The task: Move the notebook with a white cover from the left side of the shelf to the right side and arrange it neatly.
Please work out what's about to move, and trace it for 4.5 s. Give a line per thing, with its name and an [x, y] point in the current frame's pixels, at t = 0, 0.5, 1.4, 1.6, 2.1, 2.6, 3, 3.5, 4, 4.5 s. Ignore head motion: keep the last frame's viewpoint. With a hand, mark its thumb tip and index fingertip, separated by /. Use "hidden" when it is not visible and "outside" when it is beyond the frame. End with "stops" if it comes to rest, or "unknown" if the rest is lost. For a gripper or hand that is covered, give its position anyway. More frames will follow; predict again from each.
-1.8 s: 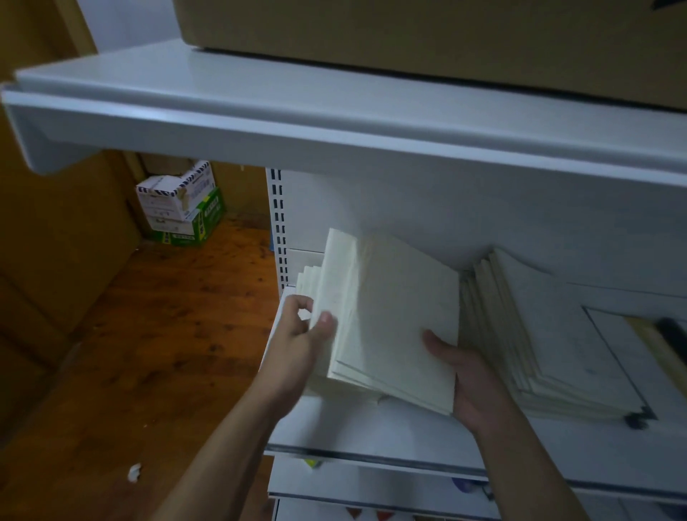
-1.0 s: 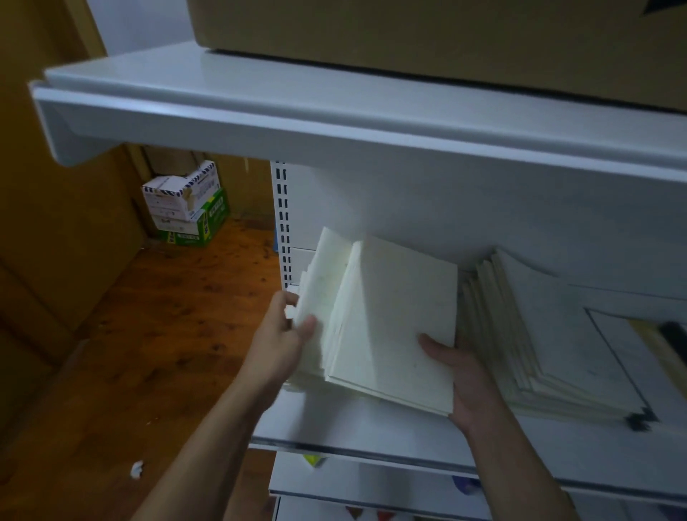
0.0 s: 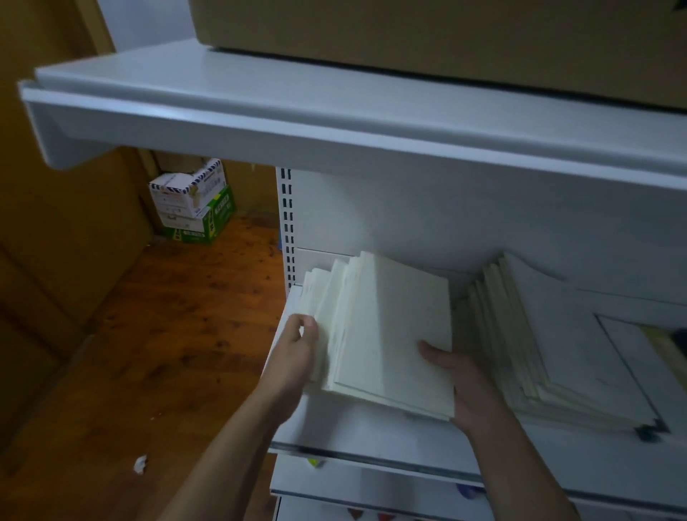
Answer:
bunch of white notebooks: [392, 335] [407, 331] [391, 324] [417, 328] [397, 327] [381, 335] [381, 279] [385, 301] [624, 315] [606, 328]
left hand: [314, 309]/[323, 322] [339, 298]/[346, 318] [323, 308]/[323, 335] [332, 341]/[296, 318] [306, 313]/[300, 317] [370, 338]/[351, 330] [360, 313]/[332, 264] [369, 304]/[345, 286] [621, 293]/[550, 292] [580, 309]/[557, 308]
right hand: [409, 350]/[403, 339] [430, 332]/[415, 334] [414, 332]/[407, 324] [434, 333]/[424, 330] [417, 337]/[406, 331] [392, 343]/[390, 335] [391, 319]/[415, 275] [396, 323]/[416, 292] [626, 313]/[632, 319] [607, 332]/[625, 337]

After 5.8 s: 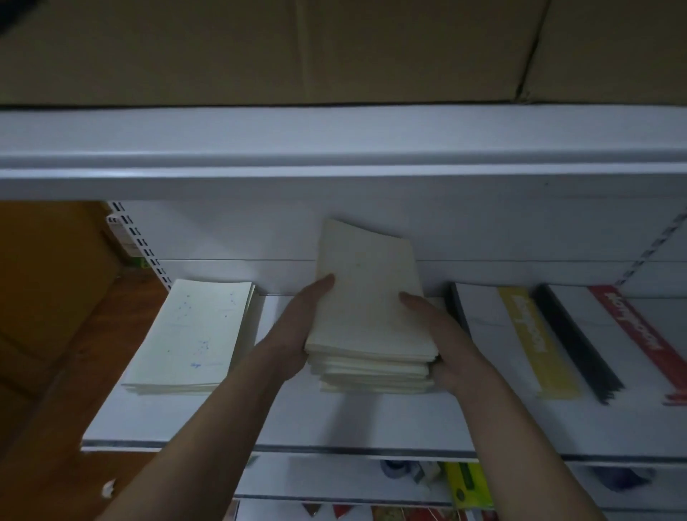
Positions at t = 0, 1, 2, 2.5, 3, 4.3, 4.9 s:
bunch of white notebooks: [368, 292] [349, 293] stops
bunch of white notebooks with blue specks: [195, 333] [195, 333] [216, 335] [230, 336] [235, 341] [245, 341] [236, 338]
left hand: [338, 280]/[353, 288] [240, 322]/[213, 290] [180, 359]/[152, 347] [164, 337]/[151, 329] [161, 337]/[154, 336] [155, 343]/[142, 331] [168, 351]/[145, 337]
right hand: [393, 296]/[390, 300] [319, 275]/[361, 214] [236, 354]/[254, 345] [237, 360]/[254, 341] [228, 344]/[240, 338] [230, 349]/[241, 339] [231, 336]/[236, 322]

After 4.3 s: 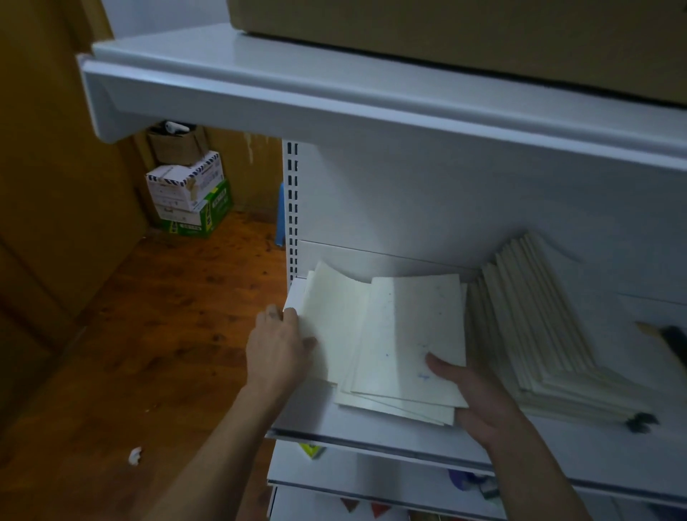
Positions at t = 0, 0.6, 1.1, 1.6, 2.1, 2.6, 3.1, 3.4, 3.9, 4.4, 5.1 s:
bunch of white notebooks with blue specks: [403, 342] [403, 339] [397, 333] [429, 342] [398, 333] [403, 339] [422, 356] [413, 356] [401, 341] [385, 341] [388, 340]
left hand: [312, 330]/[296, 315] [328, 341]/[292, 321] [328, 328]/[329, 327] [327, 349]/[291, 328] [320, 327]/[330, 334] [379, 353]/[347, 332] [336, 354]/[294, 328] [325, 343]/[306, 336] [309, 345]/[324, 340] [362, 346]/[337, 342] [383, 358]/[338, 299]
right hand: [423, 353]/[420, 343] [425, 340]/[426, 325] [417, 350]/[409, 336] [446, 346]/[434, 334] [422, 354]/[407, 343] [419, 369]/[424, 331] [434, 371]/[420, 362] [426, 372]/[420, 363] [420, 357]/[404, 348] [396, 365]/[401, 334] [397, 346]/[414, 307]

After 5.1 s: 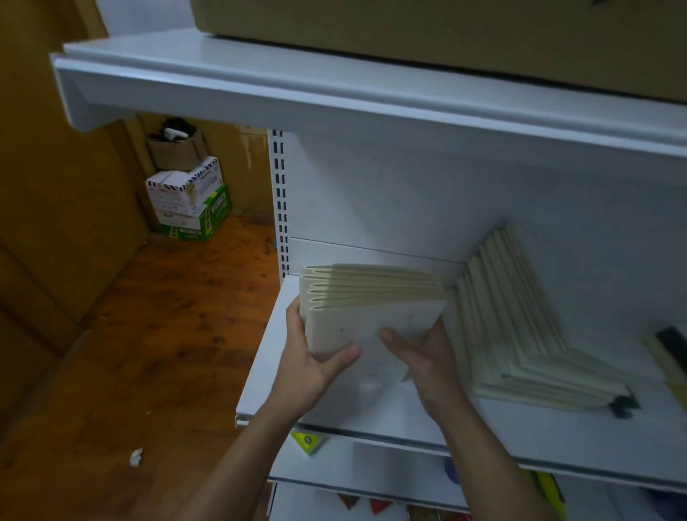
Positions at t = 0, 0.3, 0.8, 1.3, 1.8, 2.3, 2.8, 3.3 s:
bunch of white notebooks with blue specks: [370, 328] [367, 324] [374, 313] [592, 274] [626, 285] [591, 293] [567, 289] [590, 292]
left hand: [364, 344]/[322, 290] [350, 350]/[322, 315] [345, 315]/[331, 317] [563, 239]/[517, 257] [609, 259]/[557, 272] [584, 276]/[554, 267] [545, 279]/[541, 277] [593, 265]/[554, 269]
right hand: [377, 333]/[397, 297] [380, 352]/[396, 322] [397, 331]/[407, 306] [642, 263]/[621, 275] [667, 294]/[650, 299] [620, 305]/[596, 302] [611, 297]/[573, 281] [617, 298]/[605, 275]

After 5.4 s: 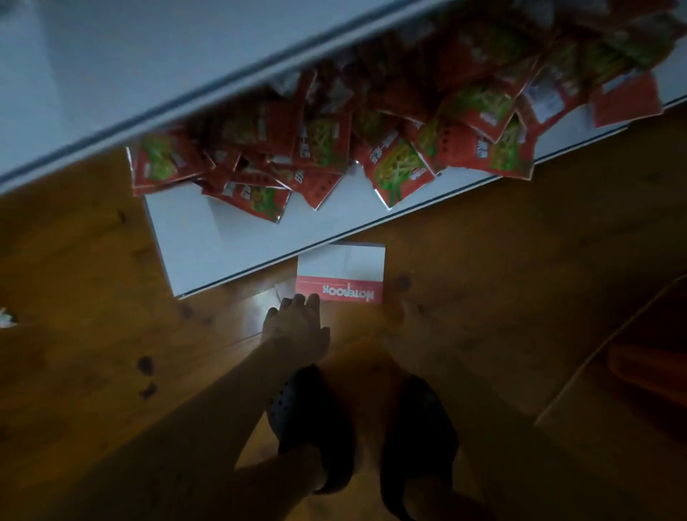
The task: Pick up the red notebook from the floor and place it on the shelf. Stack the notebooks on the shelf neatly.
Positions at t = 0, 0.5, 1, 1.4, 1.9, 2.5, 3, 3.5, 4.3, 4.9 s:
red and white notebook: [341, 274] [342, 271] [379, 307] outside hidden hidden hidden hidden hidden hidden
left hand: [330, 325]/[314, 293] [337, 287]/[319, 272] [340, 310]/[331, 303] [500, 321]/[430, 277] unknown

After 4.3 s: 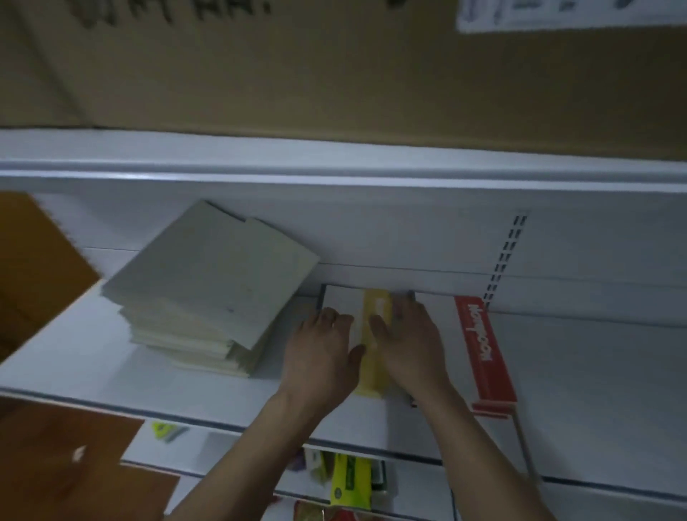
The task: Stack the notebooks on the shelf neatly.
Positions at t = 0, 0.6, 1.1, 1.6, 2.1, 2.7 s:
bunch of white notebooks with blue specks: [213, 274] [203, 263] [188, 264] [202, 266] [197, 264] [190, 266]
left hand: [362, 347]/[350, 327] [162, 252]/[158, 251] [131, 263]/[154, 272] [150, 255]/[171, 265] [154, 257]/[168, 264] [135, 253]/[147, 254]
right hand: [373, 315]/[387, 299] [222, 272]/[240, 267] [195, 274]/[237, 254] [228, 274]/[232, 282] [209, 284]/[215, 278] [197, 274]/[245, 273]

